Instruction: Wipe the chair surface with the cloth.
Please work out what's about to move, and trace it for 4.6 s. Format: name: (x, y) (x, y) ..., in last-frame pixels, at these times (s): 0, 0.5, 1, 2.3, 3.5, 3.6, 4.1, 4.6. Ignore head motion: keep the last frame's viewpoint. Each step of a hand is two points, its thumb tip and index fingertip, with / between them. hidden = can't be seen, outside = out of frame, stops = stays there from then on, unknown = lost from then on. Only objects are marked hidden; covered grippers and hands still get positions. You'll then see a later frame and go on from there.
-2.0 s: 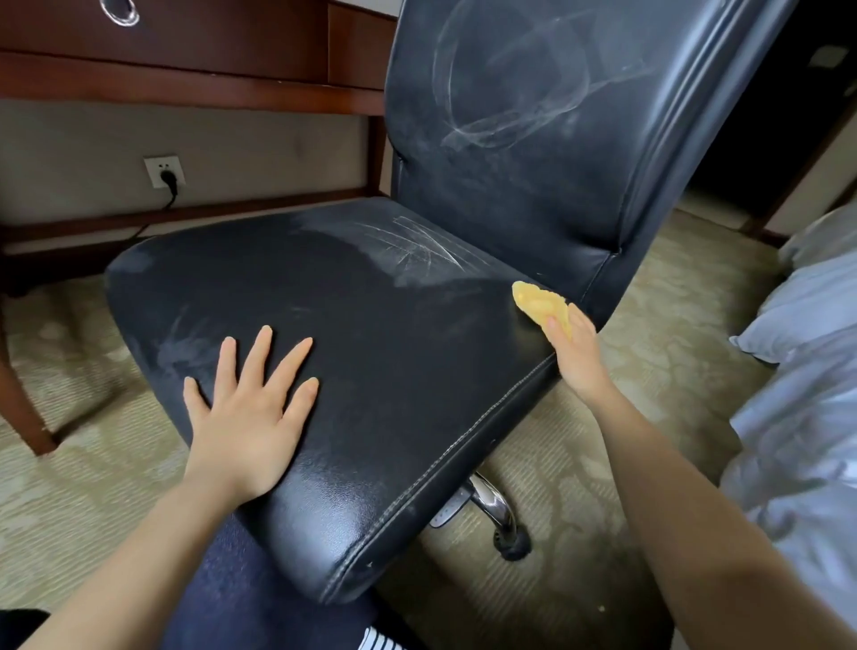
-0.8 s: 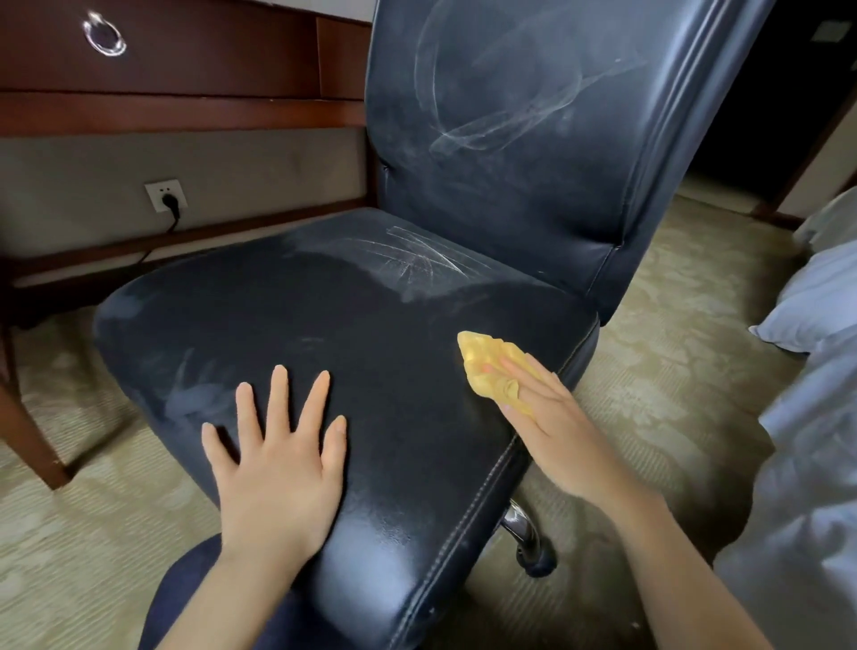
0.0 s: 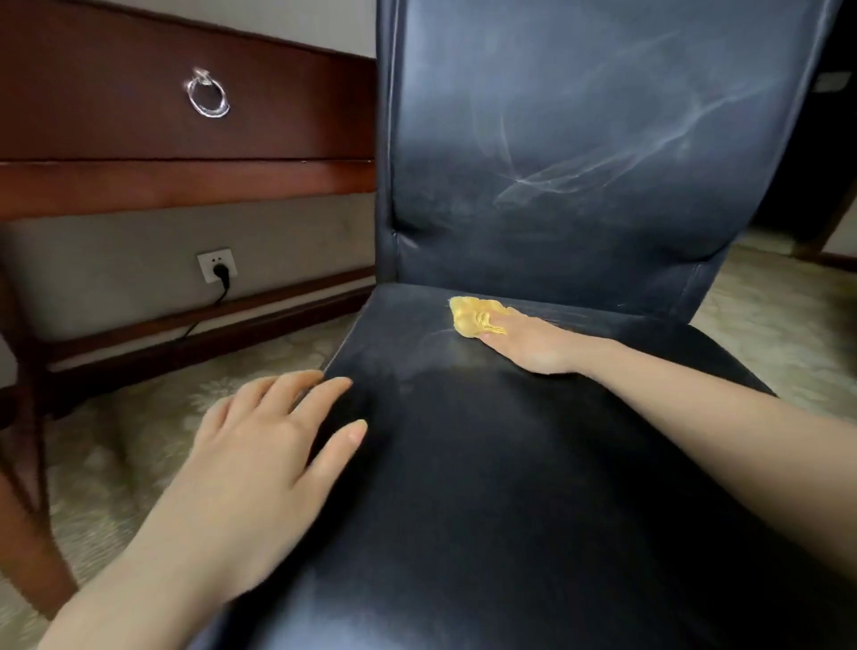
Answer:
yellow cloth: (478, 318) (401, 321) (446, 389) (569, 402) (533, 328) (509, 344) (478, 398) (589, 306)
black leather swivel chair: (529, 328) (496, 303) (499, 308) (484, 313) stops
left hand: (357, 425)/(358, 363) (346, 381)/(343, 323) (349, 403)/(345, 340) (361, 425)/(363, 368) (365, 420)/(357, 364) (365, 423)/(356, 364) (367, 422)/(358, 362) (368, 427)/(366, 363)
right hand: (481, 332)/(467, 334) (408, 341)/(389, 316) (464, 419)/(430, 383) (560, 425)/(528, 399) (522, 335)/(518, 326) (503, 363)/(490, 345) (480, 411)/(467, 425) (584, 311)/(588, 320)

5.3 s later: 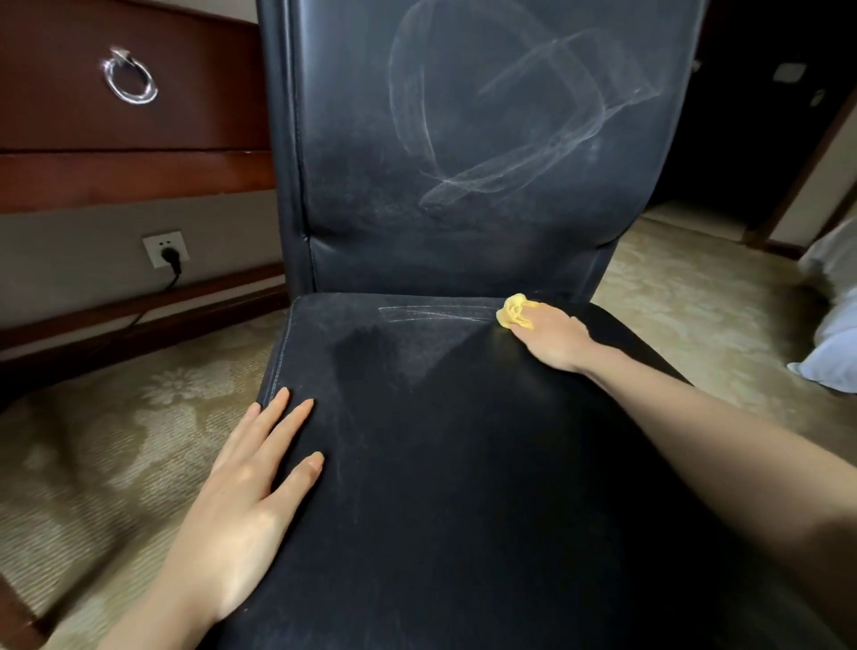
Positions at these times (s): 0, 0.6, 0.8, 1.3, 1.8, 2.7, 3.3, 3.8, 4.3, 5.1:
yellow cloth: (518, 314) (348, 444) (333, 443) (292, 312) (264, 349) (407, 321) (339, 299) (398, 422) (549, 310) (336, 295)
left hand: (322, 456)/(319, 384) (277, 429)/(270, 375) (264, 435)/(235, 378) (329, 465)/(251, 392) (245, 431)/(171, 385) (324, 470)/(257, 376) (323, 459)/(256, 378) (322, 431)/(294, 354) (344, 378)/(314, 325) (331, 377)/(286, 319)
right hand: (509, 317)/(510, 308) (351, 479)/(316, 439) (346, 465)/(310, 434) (286, 319)/(289, 299) (254, 362)/(286, 372) (404, 332)/(387, 315) (342, 311)/(345, 322) (400, 451)/(361, 417) (540, 316)/(538, 324) (340, 307)/(338, 319)

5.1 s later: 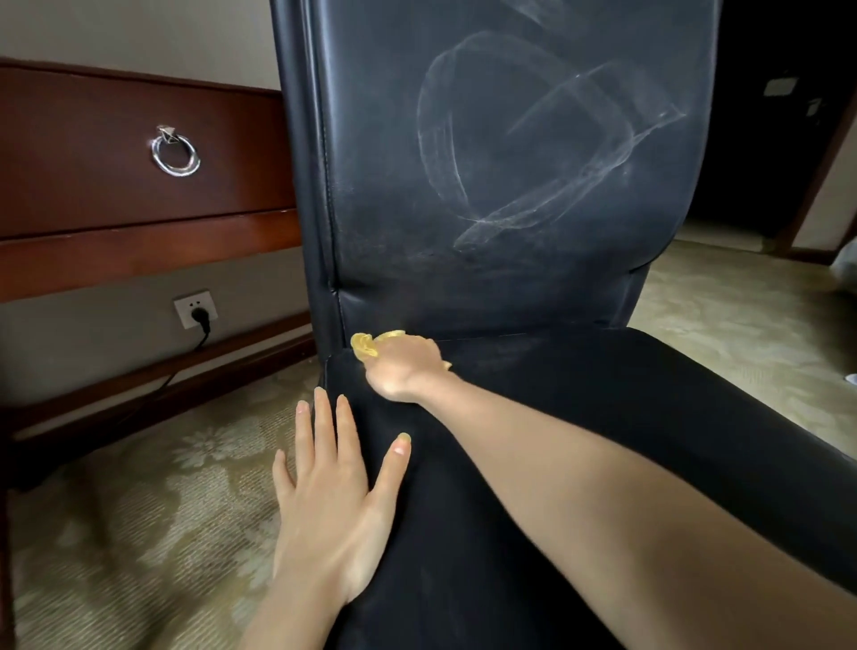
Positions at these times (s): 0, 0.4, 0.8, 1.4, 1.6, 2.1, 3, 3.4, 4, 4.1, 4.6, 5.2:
yellow cloth: (375, 347) (337, 360) (493, 341) (549, 339) (506, 355) (423, 452) (578, 319) (510, 325) (361, 335) (363, 340) (355, 402) (491, 640)
left hand: (394, 443)/(334, 380) (380, 444)/(317, 385) (379, 442)/(323, 388) (385, 437)/(324, 381) (384, 437)/(322, 382) (379, 439)/(319, 388) (380, 439)/(322, 387) (381, 440)/(325, 387) (370, 436)/(322, 384) (366, 436)/(322, 383) (350, 424)/(318, 381) (294, 496)/(306, 442)
right hand: (380, 359)/(379, 371) (335, 367)/(328, 353) (481, 347)/(474, 338) (546, 343)/(538, 333) (501, 367)/(496, 368) (436, 474)/(397, 452) (574, 336)/(591, 335) (519, 338)/(523, 343) (372, 343)/(378, 347) (366, 346)/(376, 358) (356, 429)/(328, 408) outside

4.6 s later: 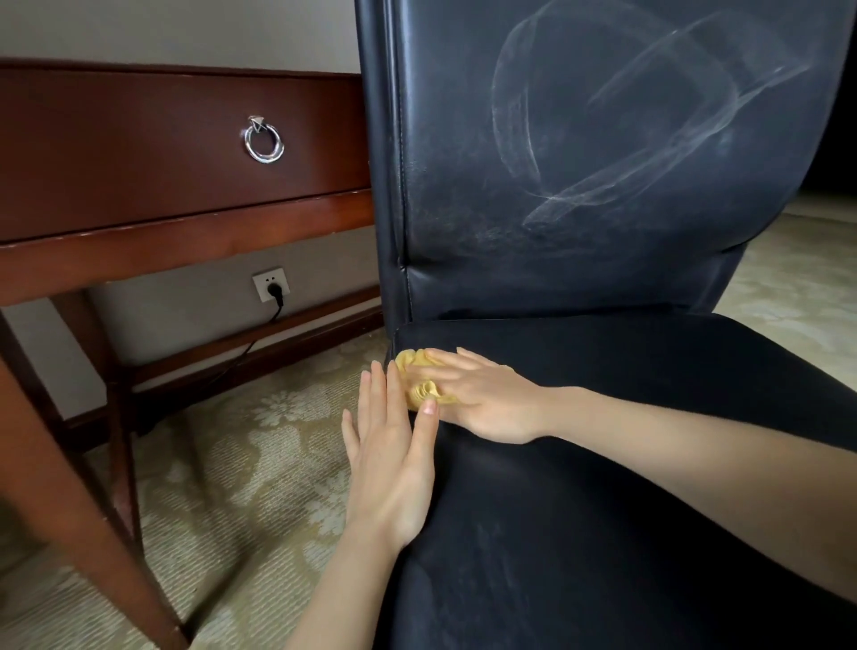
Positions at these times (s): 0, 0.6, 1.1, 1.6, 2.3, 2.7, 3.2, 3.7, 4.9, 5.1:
yellow cloth: (422, 377) (551, 604) (433, 410) (395, 522) outside outside (750, 442) outside outside (549, 643)
black leather swivel chair: (558, 338) (558, 338) (558, 338) (558, 338) (548, 350) (534, 349) (533, 346) (536, 350) (572, 352) (587, 351)
left hand: (420, 396)/(389, 354) (371, 456)/(381, 409) outside/(316, 616) outside/(289, 643) outside outside/(606, 645) outside/(590, 638) outside/(573, 643) outside outside
right hand: (423, 402)/(396, 381) outside/(482, 602) (430, 432)/(413, 403) (384, 563)/(352, 525) outside outside (758, 463)/(732, 461) outside outside outside/(480, 605)

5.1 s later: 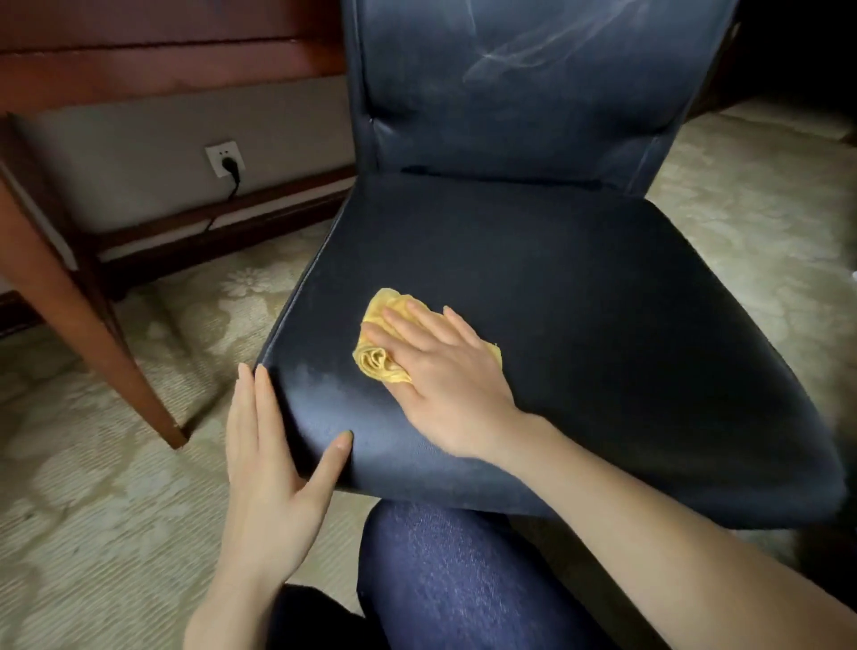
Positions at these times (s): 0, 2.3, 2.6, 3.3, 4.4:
yellow cloth: (402, 336) (367, 403) (539, 494) (532, 368) outside
black leather swivel chair: (502, 217) (522, 223) (524, 225) (527, 226) (530, 216)
left hand: (350, 425)/(265, 359) (286, 341)/(265, 303) (279, 334)/(259, 297) (291, 337)/(264, 297) outside
right hand: (383, 368)/(363, 321) (392, 428)/(350, 423) (563, 544)/(536, 544) (559, 381)/(503, 382) outside

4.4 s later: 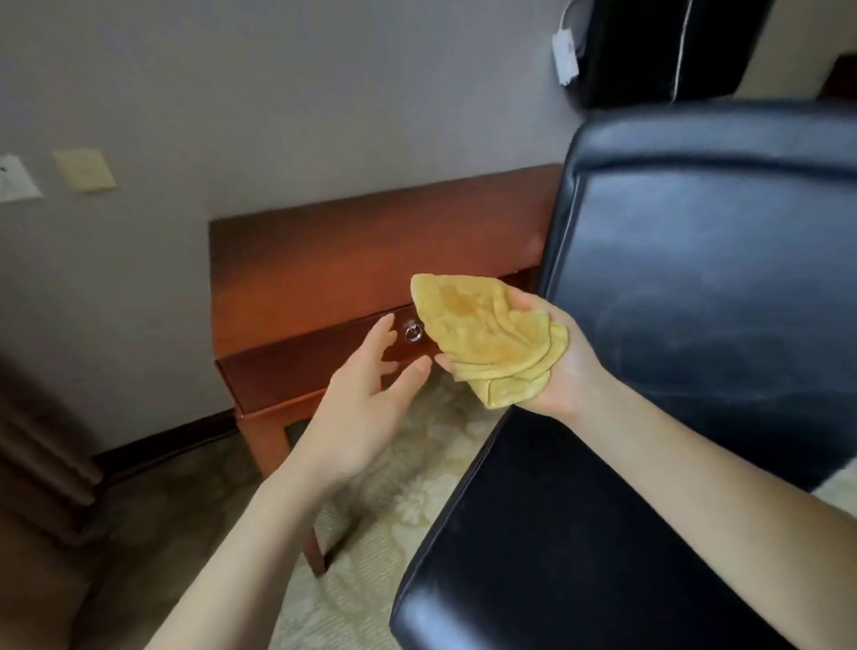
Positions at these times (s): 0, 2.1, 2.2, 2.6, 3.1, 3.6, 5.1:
yellow cloth: (487, 335) (796, 106) (747, 103) (706, 104) (697, 97) (661, 98) (458, 188)
black leather swivel chair: (656, 442) (656, 442) (656, 442) (656, 442) (689, 252) (685, 273) outside
left hand: (427, 356)/(401, 305) (650, 195)/(650, 200) (609, 192)/(628, 180) (561, 141)/(563, 142) (580, 148)/(577, 96) (545, 140)/(544, 105) (655, 174)/(408, 310)
right hand: (498, 298)/(455, 306) (755, 120)/(745, 81) (714, 119)/(701, 81) (666, 116)/(660, 88) (667, 108)/(655, 75) (636, 114)/(617, 73) (477, 267)/(367, 171)

